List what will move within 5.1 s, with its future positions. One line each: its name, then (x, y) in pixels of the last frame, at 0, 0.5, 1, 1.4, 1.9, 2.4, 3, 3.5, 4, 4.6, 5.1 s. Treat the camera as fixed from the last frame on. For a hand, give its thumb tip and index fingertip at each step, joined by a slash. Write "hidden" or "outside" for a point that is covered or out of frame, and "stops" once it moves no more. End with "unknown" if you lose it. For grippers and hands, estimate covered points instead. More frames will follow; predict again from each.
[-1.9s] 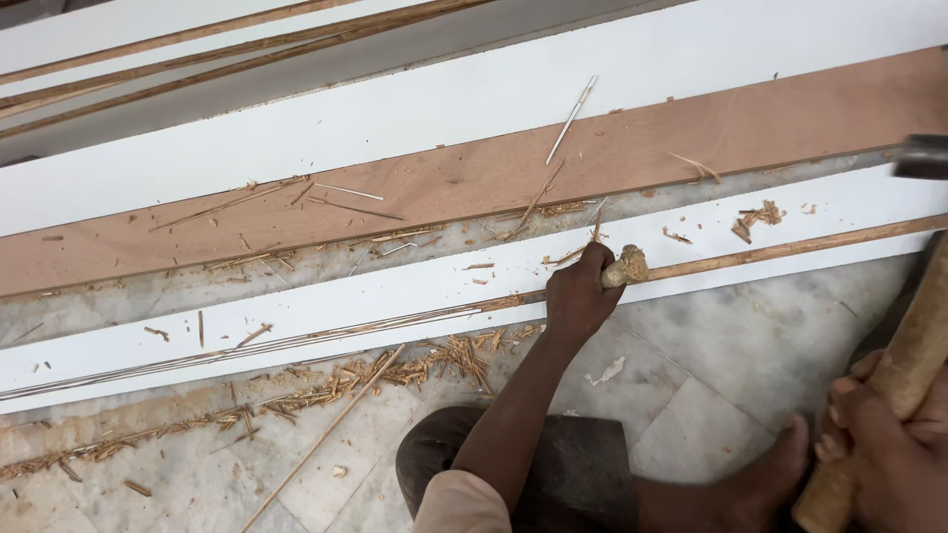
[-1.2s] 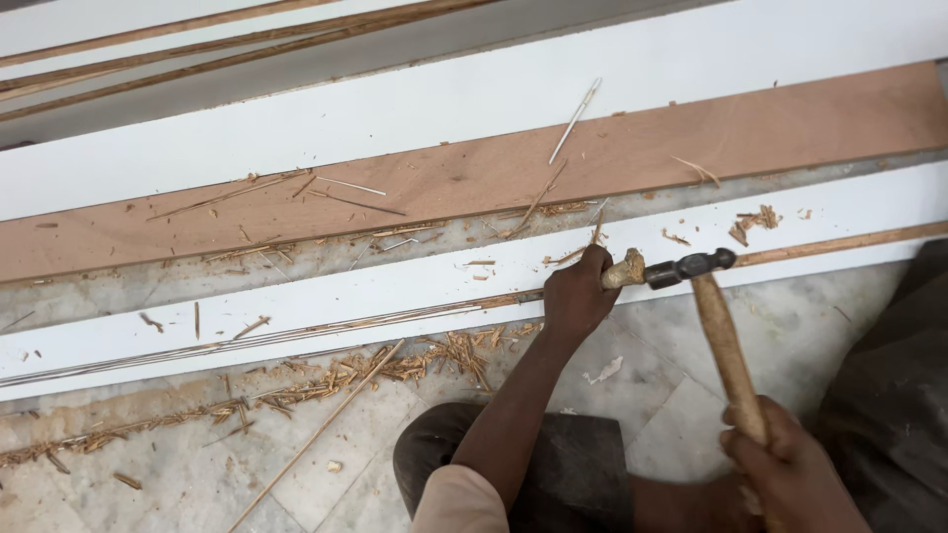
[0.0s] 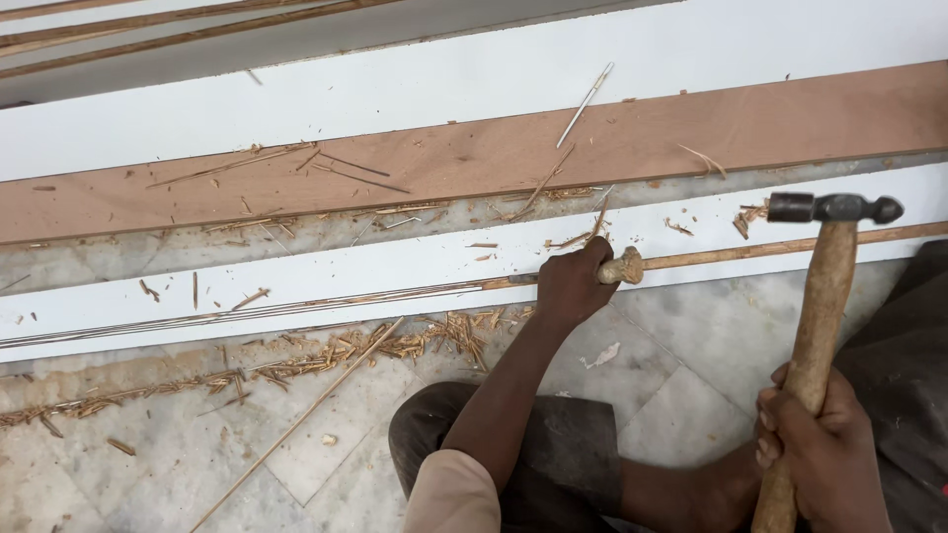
ball-peen hammer with wooden handle: (816, 338) (830, 330) (857, 332) (756, 348) (786, 332) (855, 322) (675, 361) (678, 362) (704, 353) (801, 345) (735, 371)
chisel with wooden handle and green collar: (572, 274) (572, 271) (580, 269) (580, 267) (578, 266) (568, 266) (562, 270) (562, 267) (557, 269) (554, 271) (515, 265)
left hand: (618, 274)/(604, 261) (621, 271)/(605, 255) (627, 269)/(611, 256) (625, 262)/(607, 252) (621, 261)/(603, 249) (613, 261)/(595, 249) (608, 266)/(591, 254) (604, 264)/(590, 250) (599, 270)/(584, 253) (592, 271)/(579, 258) (551, 261)/(537, 239)
right hand: (767, 393)/(773, 379) (780, 396)/(783, 385) (804, 406)/(810, 389) (744, 428)/(740, 404) (751, 404)/(755, 386) (775, 383)/(782, 382) (653, 411)/(649, 399) (660, 408)/(660, 404) (688, 406)/(683, 396) (741, 380)/(747, 372) (702, 410)/(704, 398)

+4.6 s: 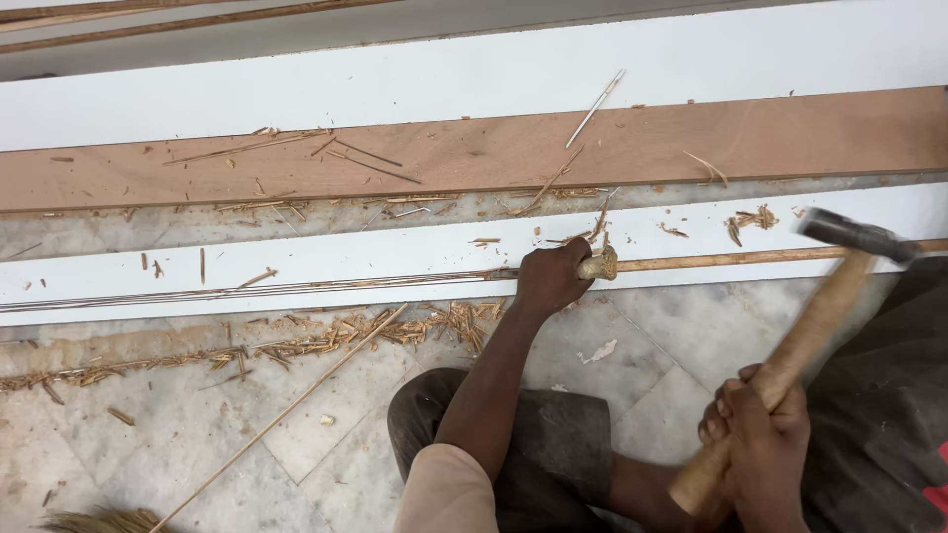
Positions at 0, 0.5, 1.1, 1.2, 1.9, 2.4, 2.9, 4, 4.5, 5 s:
ball-peen hammer with wooden handle: (795, 352) (729, 375) (651, 389) (663, 392) (795, 332) (825, 320) (870, 328) (733, 342) (763, 337) (771, 358)
chisel with wooden handle and green collar: (557, 269) (519, 261) (504, 254) (555, 261) (556, 264) (573, 261) (576, 259) (569, 258) (546, 257) (600, 287)
left hand: (594, 272)/(583, 258) (555, 260)/(543, 237) (546, 254)/(528, 219) (611, 268)/(595, 239) (597, 268)/(587, 243) (613, 268)/(605, 247) (618, 266)/(606, 241) (613, 266)/(595, 245) (588, 256)/(571, 235) (645, 301)/(635, 278)
right hand: (736, 383)/(742, 375) (696, 411)/(697, 400) (631, 420)/(634, 416) (641, 427)/(644, 421) (739, 381)/(747, 371) (760, 377)/(771, 363) (796, 367)/(803, 369) (716, 403)/(714, 387) (728, 402)/(730, 385) (734, 398)/(737, 390)

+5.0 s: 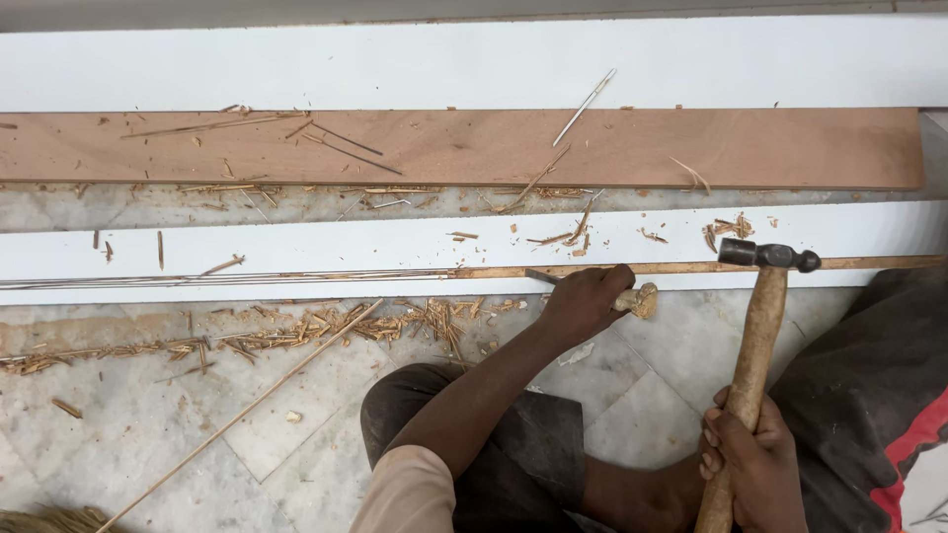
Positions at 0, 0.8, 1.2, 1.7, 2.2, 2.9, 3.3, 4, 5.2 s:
ball-peen hammer with wooden handle: (749, 370) (783, 346) (783, 355) (709, 368) (705, 357) (648, 362) (624, 369) (697, 363) (613, 384)
chisel with wooden handle and green collar: (588, 292) (588, 271) (587, 272) (571, 271) (551, 266) (518, 267) (516, 266) (512, 262) (310, 271)
left hand: (631, 307)/(623, 285) (630, 283)/(614, 260) (635, 287)/(614, 264) (622, 284)/(604, 262) (591, 275)/(575, 255) (563, 265)/(547, 253) (557, 262)/(544, 252) (547, 266)/(537, 256) (354, 260)/(339, 239)
right hand: (713, 407)/(716, 399) (736, 406)/(741, 391) (731, 402)/(739, 389) (691, 423)/(694, 414) (688, 407)/(686, 399) (644, 410)/(649, 400) (623, 404)/(626, 397) (646, 398)/(655, 388) (595, 405)/(598, 401)

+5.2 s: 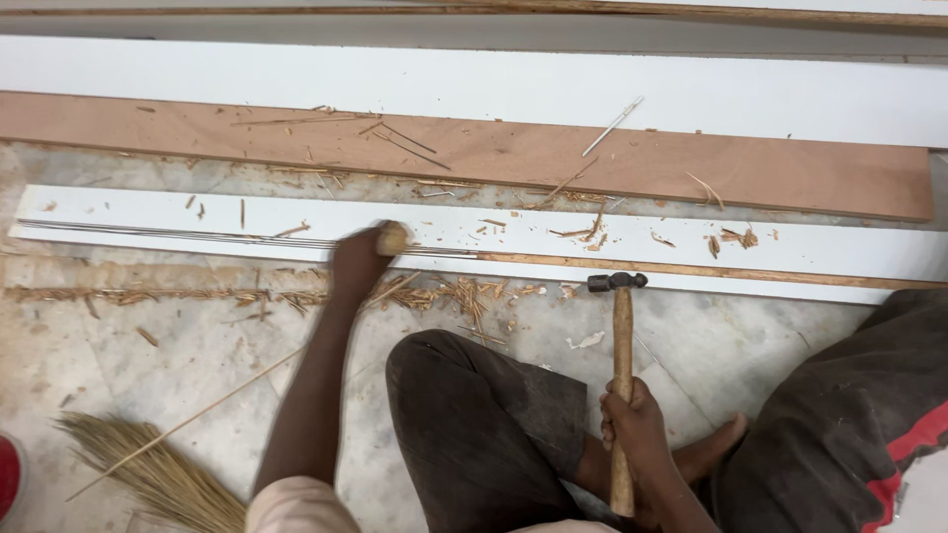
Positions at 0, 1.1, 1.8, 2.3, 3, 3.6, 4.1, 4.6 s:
ball-peen hammer with wooden handle: (622, 378) (646, 360) (705, 349) (625, 356) (704, 332) (704, 338) (696, 339) (618, 352)
chisel with wooden handle and green collar: (363, 252) (562, 262) (547, 256) (542, 257) (525, 254) (533, 253) (525, 251) (523, 251)
left hand: (401, 247)/(390, 227) (590, 275)/(594, 253) (577, 268)/(578, 243) (566, 268)/(573, 245) (550, 263)/(549, 246) (561, 270)/(562, 244) (552, 262)/(552, 243) (548, 262)/(551, 239)
right hand: (603, 394)/(607, 393) (619, 396)/(624, 389) (651, 381)/(663, 375) (599, 388)/(605, 378) (660, 373)/(666, 363) (654, 380)/(661, 371) (645, 381)/(652, 372) (590, 380)/(595, 376)

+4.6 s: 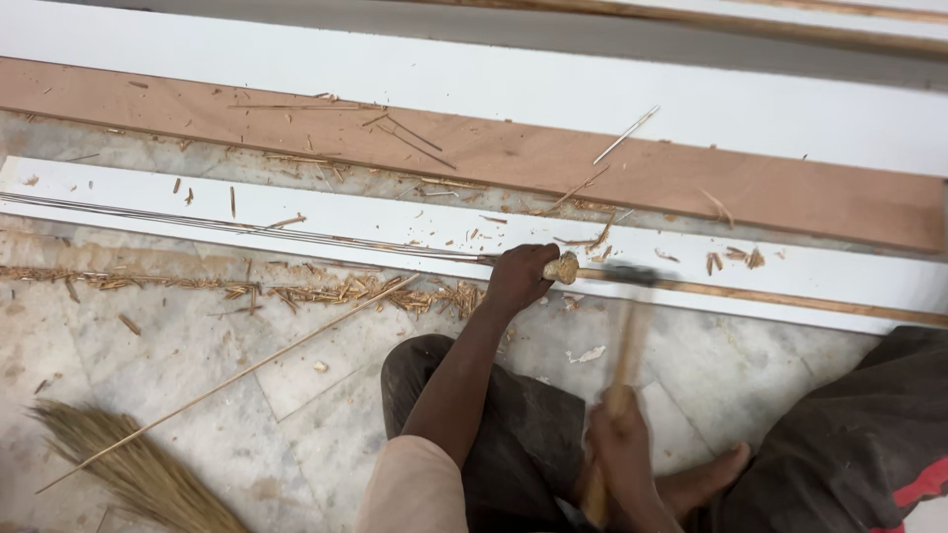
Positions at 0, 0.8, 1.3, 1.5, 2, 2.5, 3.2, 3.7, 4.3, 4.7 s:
ball-peen hammer with wooden handle: (622, 378) (679, 361) (604, 385) (678, 363) (595, 378) (604, 391) (605, 387) (611, 386) (615, 393) (618, 390)
chisel with wooden handle and green collar: (526, 265) (521, 266) (513, 265) (509, 262) (465, 245) (357, 246) (458, 234) (363, 254) (447, 256) (288, 248)
left hand: (551, 278)/(556, 255) (544, 281)/(546, 264) (536, 274)/(540, 255) (537, 273)/(535, 252) (501, 247)/(492, 222) (391, 240)/(394, 225) (485, 222)/(478, 209) (397, 245)/(397, 228) (475, 253)/(467, 230) (302, 230)/(287, 224)
right hand: (592, 406)/(597, 401) (644, 390)/(648, 383) (585, 415)/(591, 408) (641, 396)/(648, 389) (580, 406)/(583, 400) (586, 408)/(592, 407) (587, 395)/(589, 397) (594, 394)/(597, 398) (598, 396)/(601, 398) (601, 396)/(605, 398)

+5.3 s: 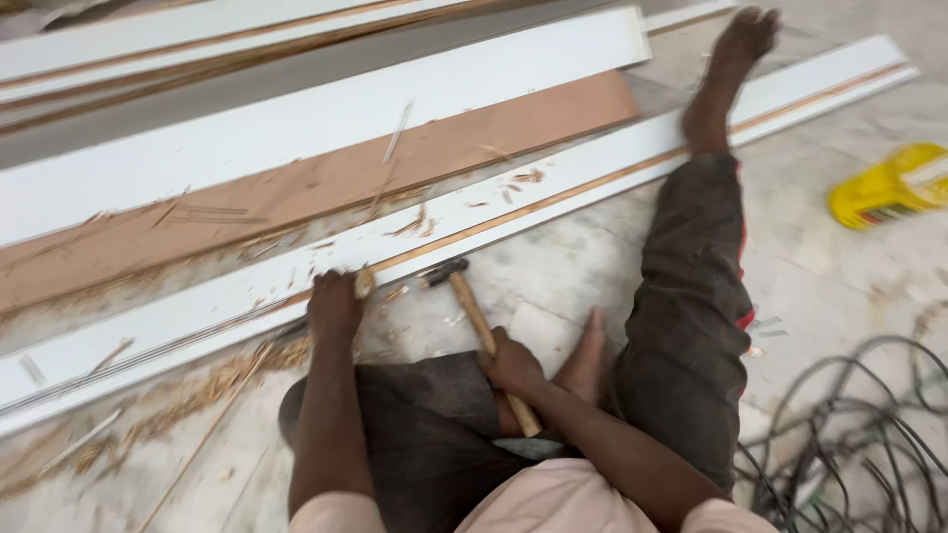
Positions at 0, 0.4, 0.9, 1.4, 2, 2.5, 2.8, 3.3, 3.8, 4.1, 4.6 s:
ball-peen hammer with wooden handle: (486, 341) (495, 324) (501, 316) (481, 343) (452, 383) (465, 373) (470, 366) (457, 352) (445, 350) stops
chisel with wooden handle and green collar: (335, 301) (339, 290) (390, 280) (466, 213) (291, 336) (341, 320) (374, 315) (451, 329) (483, 318) (446, 301) (407, 285)
long white plank with a groove: (477, 216) (488, 204) (533, 197) (564, 195) stops
left hand: (354, 298)/(354, 277) (368, 290)/(357, 274) (413, 288)/(411, 261) (491, 213)/(480, 185) (326, 307)/(296, 305) (382, 310)/(356, 301) (397, 318)/(392, 292) (469, 362)/(479, 348) (447, 332)/(442, 329) (429, 318)/(433, 302) (401, 302)/(409, 279)
right hand: (480, 353)/(492, 342) (487, 348)/(499, 335) (492, 353)/(502, 342) (471, 368)/(484, 356) (460, 403)/(477, 390) (462, 394)/(474, 385) (473, 361)/(486, 352) (474, 370)/(467, 382) (479, 346)/(468, 339) (435, 321)/(427, 319) (491, 319)/(503, 298)

